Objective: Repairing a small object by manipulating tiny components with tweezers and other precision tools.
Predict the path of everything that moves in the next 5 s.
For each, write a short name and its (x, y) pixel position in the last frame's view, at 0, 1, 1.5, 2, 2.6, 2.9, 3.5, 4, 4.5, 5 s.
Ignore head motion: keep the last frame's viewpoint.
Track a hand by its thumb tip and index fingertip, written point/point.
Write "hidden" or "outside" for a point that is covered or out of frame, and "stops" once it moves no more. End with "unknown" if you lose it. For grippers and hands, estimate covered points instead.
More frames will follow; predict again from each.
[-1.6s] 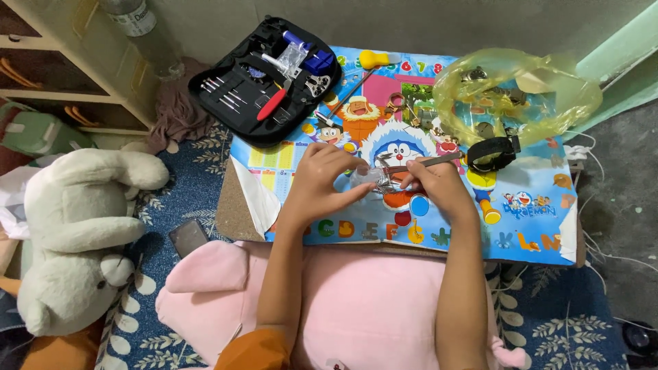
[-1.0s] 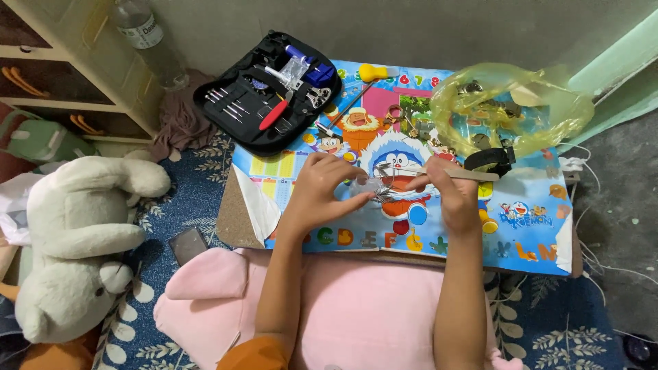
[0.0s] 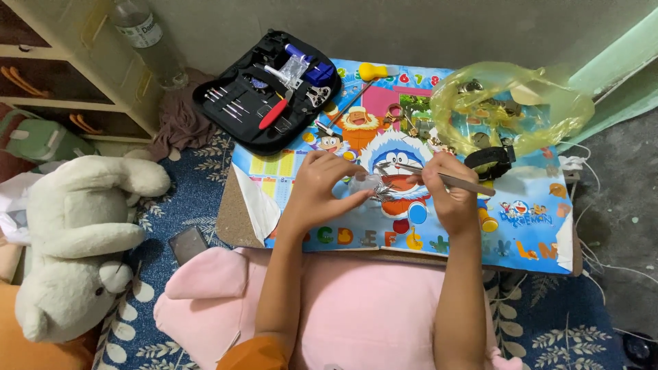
metal tweezers: (452, 182) (412, 179) (411, 182) (420, 180) (443, 183) (438, 182) (419, 175) (423, 174) (433, 175) (427, 180)
right hand: (426, 166)/(420, 182) (398, 175)/(406, 194) (398, 176)/(404, 195) (400, 172)/(402, 197) (422, 172)/(406, 197) (421, 177)/(411, 207) (407, 171)/(406, 207) (409, 170)/(408, 206) (415, 172)/(414, 212) (403, 177)/(405, 215)

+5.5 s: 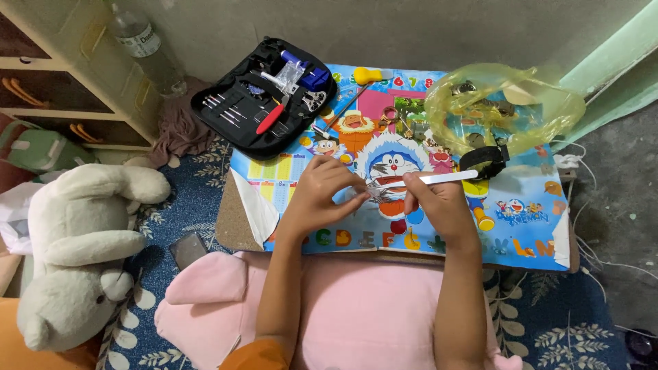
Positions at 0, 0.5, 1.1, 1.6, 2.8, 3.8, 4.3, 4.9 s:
metal tweezers: (429, 180) (440, 176) (418, 171) (415, 169) (404, 177) (420, 169) (433, 168) (439, 178)
left hand: (369, 195)/(366, 188) (373, 204)/(364, 188) (374, 206)/(364, 187) (375, 207)/(365, 186) (373, 206)/(364, 187) (372, 196)/(363, 183) (373, 195)/(362, 179) (381, 195)/(366, 178)
right hand: (408, 176)/(407, 212) (422, 177)/(422, 204) (398, 169)/(394, 188) (398, 167)/(396, 187) (393, 175)/(397, 195) (405, 167)/(398, 194) (420, 164)/(405, 191) (419, 177)/(411, 215)

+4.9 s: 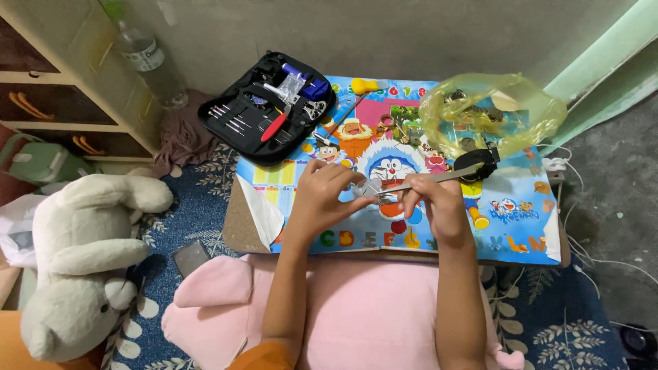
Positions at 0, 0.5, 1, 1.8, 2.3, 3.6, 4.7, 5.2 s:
metal tweezers: (432, 180) (426, 184) (430, 188) (430, 182) (444, 175) (417, 184) (454, 201) (425, 201)
small clear plastic parts bag: (366, 189) (371, 201) (378, 205) (376, 192) (377, 191) (369, 189) stops
left hand: (379, 196)/(365, 181) (381, 205)/(374, 192) (388, 208)/(381, 195) (377, 186)/(378, 186) (383, 196)/(380, 184) (378, 193)/(376, 171) stops
right hand: (414, 179)/(408, 215) (417, 186)/(415, 218) (419, 187)/(418, 219) (414, 182)/(409, 217) (431, 177)/(426, 201) (409, 180)/(414, 201) (429, 184)/(418, 196) (405, 190)/(400, 203)

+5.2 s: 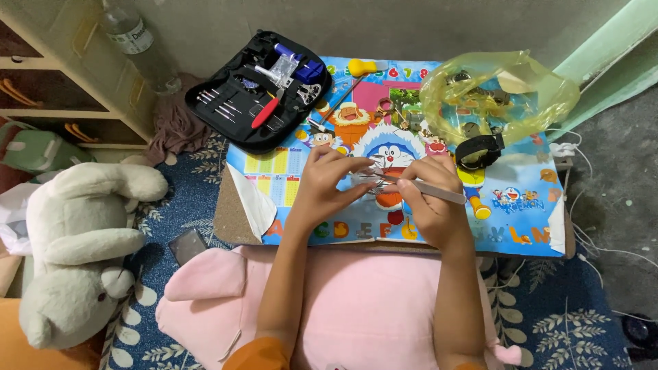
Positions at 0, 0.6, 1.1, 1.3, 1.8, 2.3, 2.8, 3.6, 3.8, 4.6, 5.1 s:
metal tweezers: (424, 188) (441, 186) (419, 171) (415, 168) (419, 167) (418, 164) (420, 161) (441, 157) (438, 176) (415, 175) (441, 179)
left hand: (375, 181)/(373, 161) (374, 180)/(373, 160) (375, 181)/(373, 157) (376, 181)/(374, 157) (376, 182)/(373, 159) (375, 181)/(374, 160) (375, 180)/(373, 161) (378, 184)/(375, 166) (379, 188)/(379, 168) (376, 190)/(380, 178) (372, 189)/(371, 172)
right hand: (402, 177)/(397, 191) (417, 175)/(404, 197) (414, 171)/(419, 190) (406, 168)/(409, 181) (411, 162)/(416, 188) (411, 164)/(411, 192) (415, 161)/(408, 188) (428, 163)/(414, 184) (418, 168)/(408, 189) (393, 174)/(396, 191) (426, 167)/(411, 182)

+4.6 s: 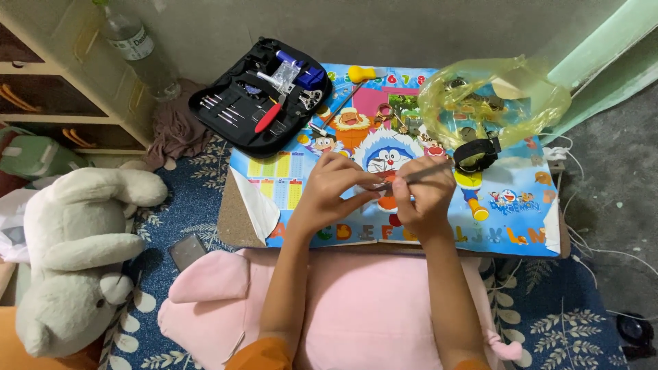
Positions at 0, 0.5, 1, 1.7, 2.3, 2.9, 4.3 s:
metal tweezers: (416, 176) (442, 178) (424, 184) (413, 179) (432, 215) outside outside
small clear plastic parts bag: (374, 187) (367, 187) (366, 190) (375, 186) (354, 193) (337, 198) (349, 185)
left hand: (378, 191)/(382, 178) (374, 189)/(374, 173) (377, 197)/(373, 172) (382, 189)/(386, 169) (331, 203)/(331, 185) (332, 194)/(331, 178) (345, 180)/(347, 163)
right hand: (395, 174)/(397, 191) (428, 167)/(412, 182) (398, 177)/(396, 184) (389, 178)/(395, 180) (425, 222)/(413, 229) (586, 366)/(535, 301) outside

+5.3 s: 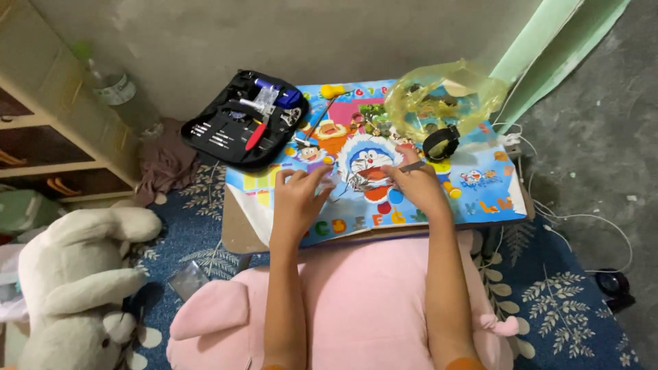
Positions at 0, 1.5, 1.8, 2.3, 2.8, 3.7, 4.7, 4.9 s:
metal tweezers: (405, 169) (412, 173) (410, 177) (418, 174) (416, 181) (378, 169) (407, 165) (410, 164)
small clear plastic parts bag: (331, 183) (340, 177) (338, 177) (359, 187) stops
left hand: (331, 183)/(333, 166) (341, 182)/(342, 165) (341, 182)/(343, 166) (358, 193)/(361, 174) (368, 199)/(369, 173) (364, 186)/(363, 174) (365, 191)/(365, 164) (368, 194)/(366, 165)
right hand: (380, 169)/(392, 156) (392, 176)/(395, 177) (395, 180)/(394, 181) (392, 176)/(396, 177) (387, 184)/(388, 185) (366, 180)/(375, 173) (402, 167)/(403, 168) (402, 165)/(404, 166)

